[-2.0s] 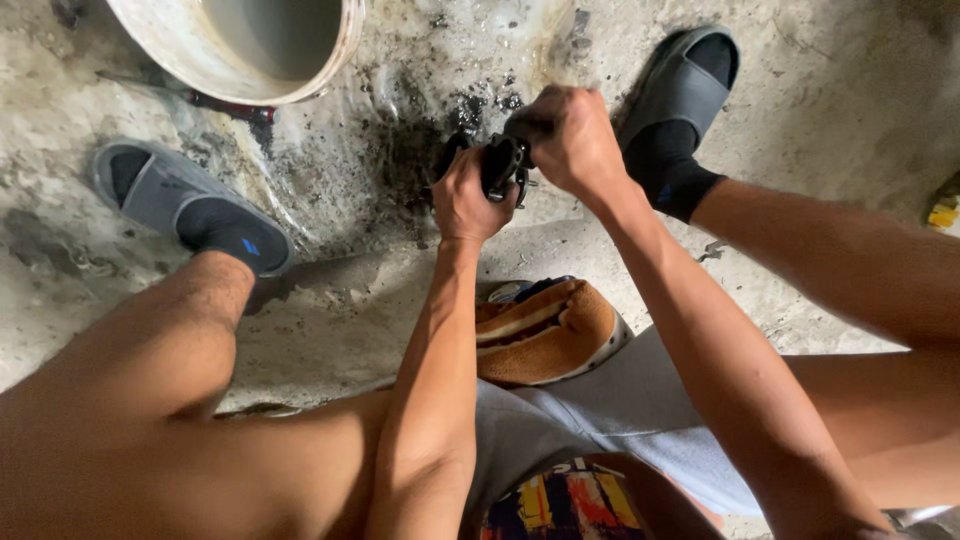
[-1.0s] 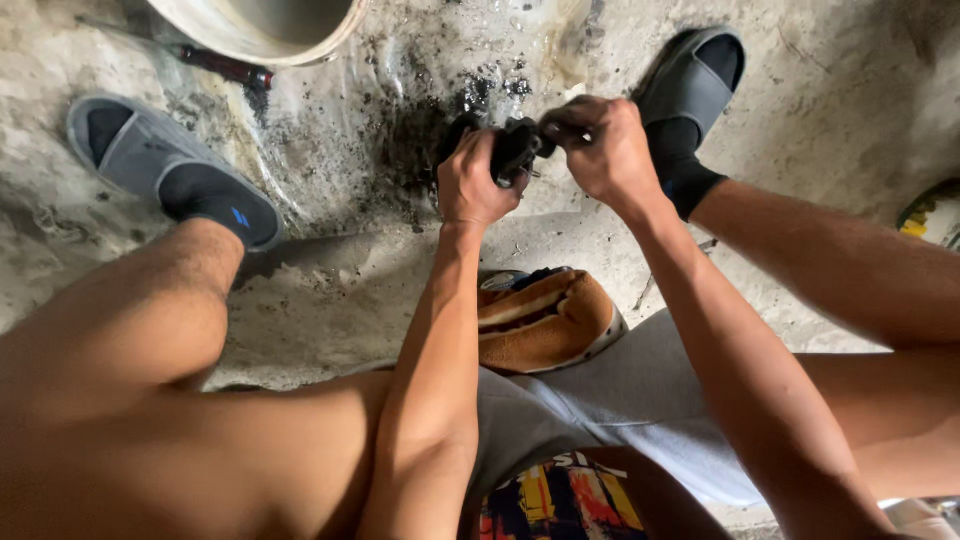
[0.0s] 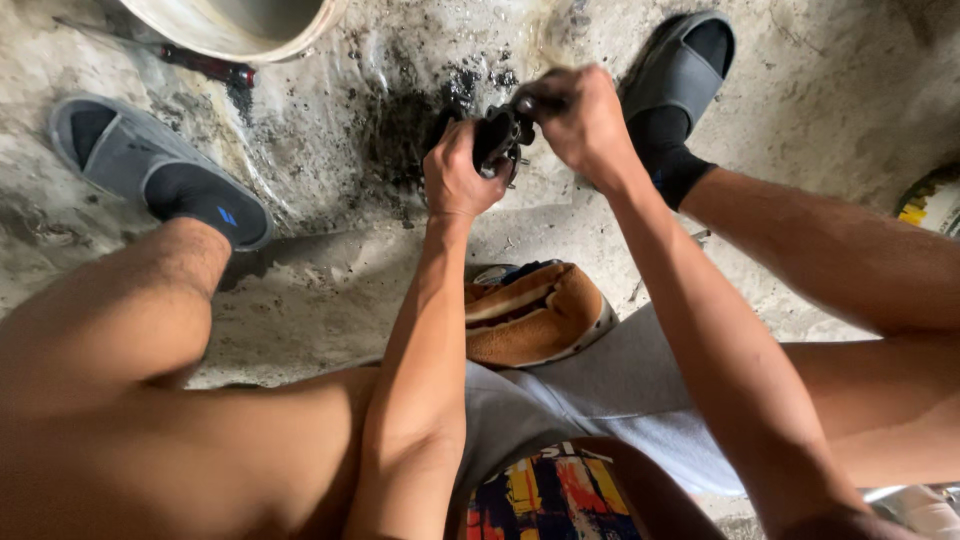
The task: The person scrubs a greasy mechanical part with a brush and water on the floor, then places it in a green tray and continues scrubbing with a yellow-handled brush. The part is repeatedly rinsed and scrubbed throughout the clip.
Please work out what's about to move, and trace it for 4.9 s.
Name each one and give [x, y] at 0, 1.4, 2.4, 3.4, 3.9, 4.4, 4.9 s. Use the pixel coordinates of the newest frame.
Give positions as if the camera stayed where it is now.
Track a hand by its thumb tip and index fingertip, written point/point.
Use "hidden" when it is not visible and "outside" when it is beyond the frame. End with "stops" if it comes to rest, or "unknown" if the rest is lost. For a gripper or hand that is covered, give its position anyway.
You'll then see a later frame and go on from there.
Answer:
greasy metal pump housing: [487, 141] [484, 170] [498, 189] [525, 207] [548, 213] [551, 190] [549, 185]
small dark scrubber: [533, 102] [492, 208] [519, 231] [573, 242] [596, 229] [601, 219] [584, 199]
left hand: [505, 153]/[486, 127] [495, 192]/[469, 143] [495, 208]/[479, 155] [512, 239]/[509, 183] [525, 175]/[545, 137] [538, 156]/[541, 138] [530, 154]/[537, 133]
right hand: [526, 102]/[512, 98] [494, 229]/[474, 199] [516, 251]/[494, 238] [556, 258]/[544, 236] [576, 213]/[576, 216] [569, 209]/[565, 197] [551, 199]/[578, 175]

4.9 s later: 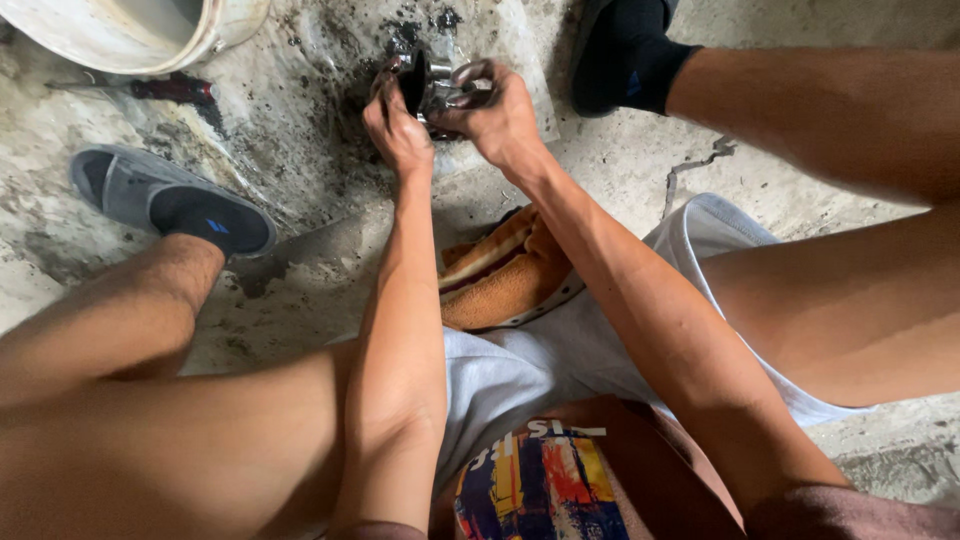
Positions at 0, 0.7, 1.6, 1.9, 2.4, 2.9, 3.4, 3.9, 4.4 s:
small dark scrubber: [462, 100] [449, 115] [460, 116] [445, 122] [460, 102] [446, 118] [458, 110] [473, 100] [465, 81]
left hand: [382, 62]/[401, 39] [388, 66]/[402, 81] [367, 58]/[377, 35] [370, 54]/[388, 45] [369, 69]/[382, 46] [365, 62]/[383, 49] [364, 67]/[369, 40] stops
right hand: [422, 108]/[447, 73] [429, 113]/[442, 105] [416, 75]/[418, 71] [391, 80]/[392, 79] [433, 79]/[452, 66] [394, 88]/[397, 82] [417, 91]/[428, 85] [436, 77]/[440, 70] [430, 76]/[429, 74]

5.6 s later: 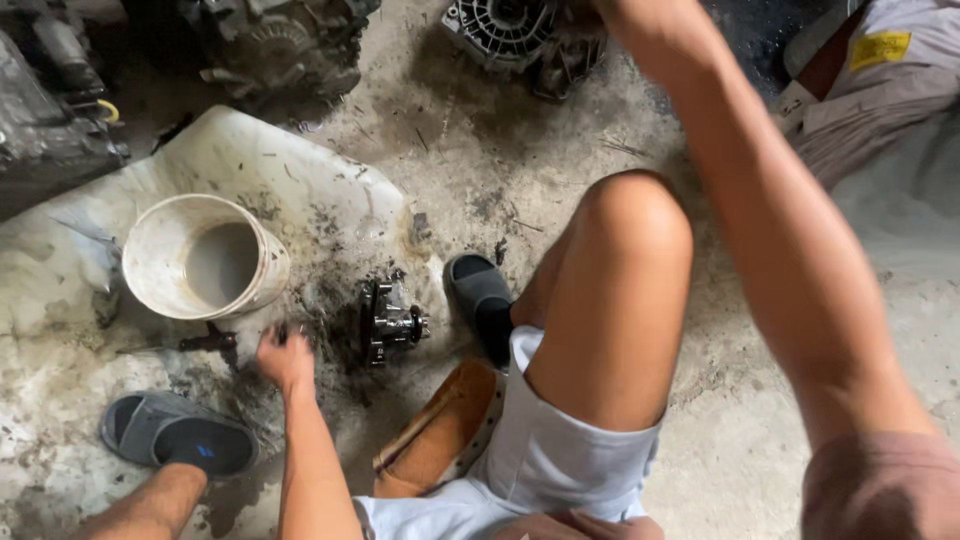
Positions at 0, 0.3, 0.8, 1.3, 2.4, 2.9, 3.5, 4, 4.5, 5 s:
greasy metal pump housing: [389, 321] [389, 321] [385, 311] [375, 341] [379, 294] [385, 295] [356, 332] [347, 317] [268, 215] [273, 241]
green plastic tray: hidden outside outside outside [480, 114] [433, 127] [424, 137] [435, 154] [418, 162] [413, 185]
yellow-handled brush: hidden hidden outside outside [462, 70] [399, 96] [386, 123] [381, 135] stops
left hand: [290, 319]/[283, 318] [308, 335]/[258, 325] [390, 304]/[368, 259] [392, 274]/[382, 250] [399, 269]/[384, 257] [373, 270]/[359, 264] [337, 298]/[323, 293] [344, 269]/[332, 271] [240, 200]/[207, 189] [239, 202]/[203, 192]

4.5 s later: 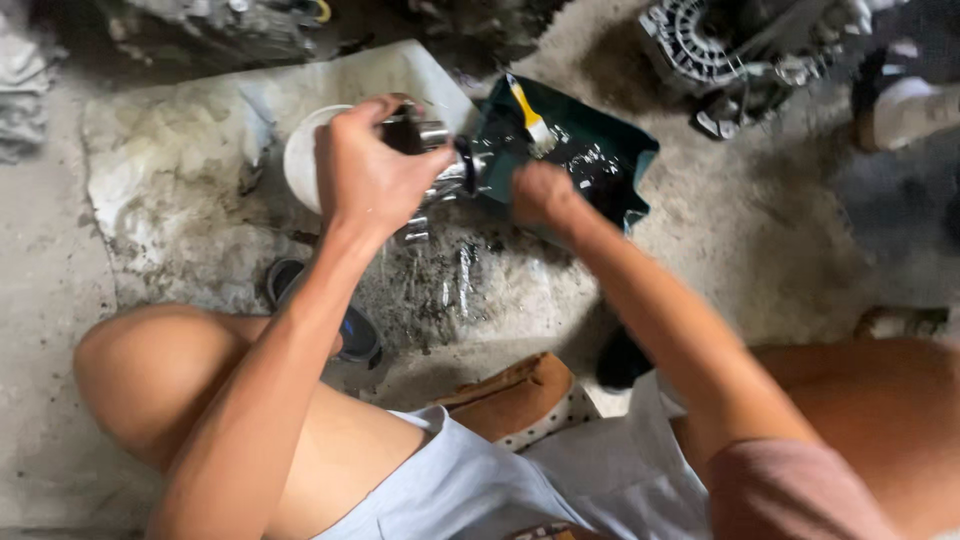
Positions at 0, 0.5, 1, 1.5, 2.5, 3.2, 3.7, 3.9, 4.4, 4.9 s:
greasy metal pump housing: [426, 165] [423, 179] [458, 185] [461, 169] [497, 192] [494, 222] [504, 206] [502, 206] [488, 191] [484, 206]
green plastic tray: [567, 162] [554, 182] [517, 245] [525, 235] stops
yellow-handled brush: [530, 117] [530, 117] [475, 211] stops
left hand: [440, 147]/[415, 127] [432, 148]/[403, 128] [452, 165]/[439, 140] [428, 152]/[416, 124] [538, 148]/[503, 113] [529, 175]/[488, 120] [480, 236]/[432, 151] [479, 230]/[432, 148] [480, 219]/[428, 149] [465, 120]/[452, 130]
right hand: [521, 196]/[526, 192] [498, 244]/[499, 243] [484, 331]/[482, 333] [518, 187]/[505, 201] [491, 190]/[470, 195] [471, 222]/[451, 228] [474, 190]/[449, 191] [475, 205]/[454, 201] [487, 200]/[464, 216] [484, 198]/[462, 216]

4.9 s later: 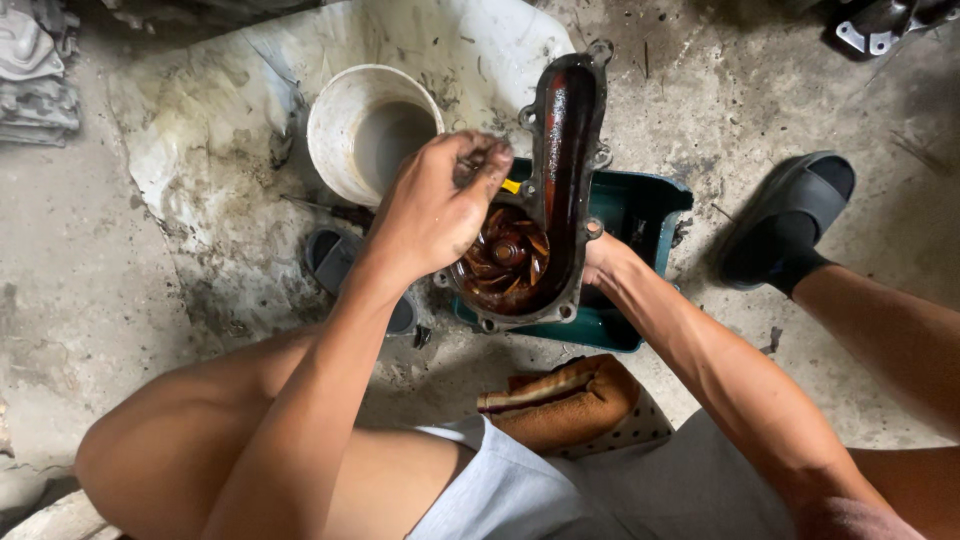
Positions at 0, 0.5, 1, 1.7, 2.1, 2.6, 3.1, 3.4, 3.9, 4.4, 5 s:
greasy metal pump housing: [537, 210] [515, 215] [513, 215] [513, 256] [501, 254] [500, 248] [515, 253] [521, 228] [519, 215] [518, 222] [520, 231]
yellow-handled brush: [511, 186] [511, 186] [511, 186] [511, 186] [511, 186] [500, 184] [593, 244] [560, 251] [536, 215] [528, 232] [534, 234]
left hand: [513, 158]/[495, 154] [512, 187]/[492, 96] [530, 133]/[505, 101] [495, 256]/[486, 248] [475, 262]/[473, 257] [479, 259]/[475, 253] [503, 241]/[487, 239] [505, 228]/[494, 222] [525, 226]/[516, 212] [525, 229]/[519, 212] [522, 227]/[513, 220]
right hand: [537, 203]/[511, 221] [533, 191]/[507, 211] [544, 182]/[519, 194] [546, 230]/[558, 250] [547, 226]/[559, 232] [521, 186]/[520, 178] [593, 242]/[606, 236] [574, 267]/[579, 259] [570, 221]/[574, 218] [553, 230]/[555, 223] [557, 241]/[560, 233]

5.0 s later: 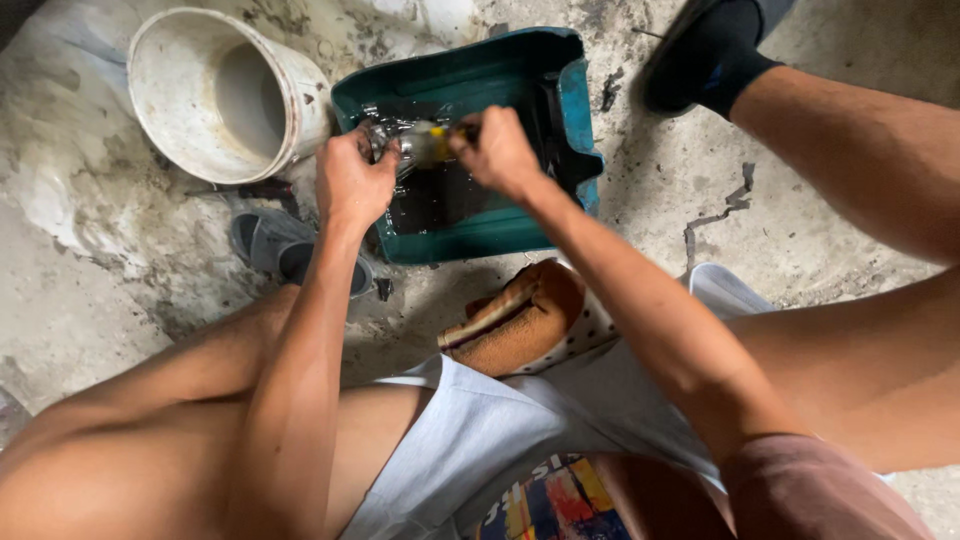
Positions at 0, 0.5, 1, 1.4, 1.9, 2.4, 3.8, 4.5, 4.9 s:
yellow-handled brush: [439, 139] [451, 197] [389, 181] [396, 182] [438, 213] [450, 190] [438, 190] [406, 171] [425, 147]
left hand: [394, 139]/[386, 134] [380, 104]/[363, 88] [371, 89]/[356, 94] [371, 96]/[361, 118] [349, 97]/[359, 120] [344, 102]/[366, 124] [365, 91]/[364, 127] [361, 86]/[340, 103] [360, 86]/[340, 104]
right hand: [454, 140]/[459, 129] [455, 206]/[467, 201] [427, 216]/[410, 195] [441, 220]/[422, 194] [462, 244]/[471, 247] [485, 221]/[469, 206] [460, 236]/[471, 236] [462, 211]/[429, 188] [478, 179]/[442, 151]

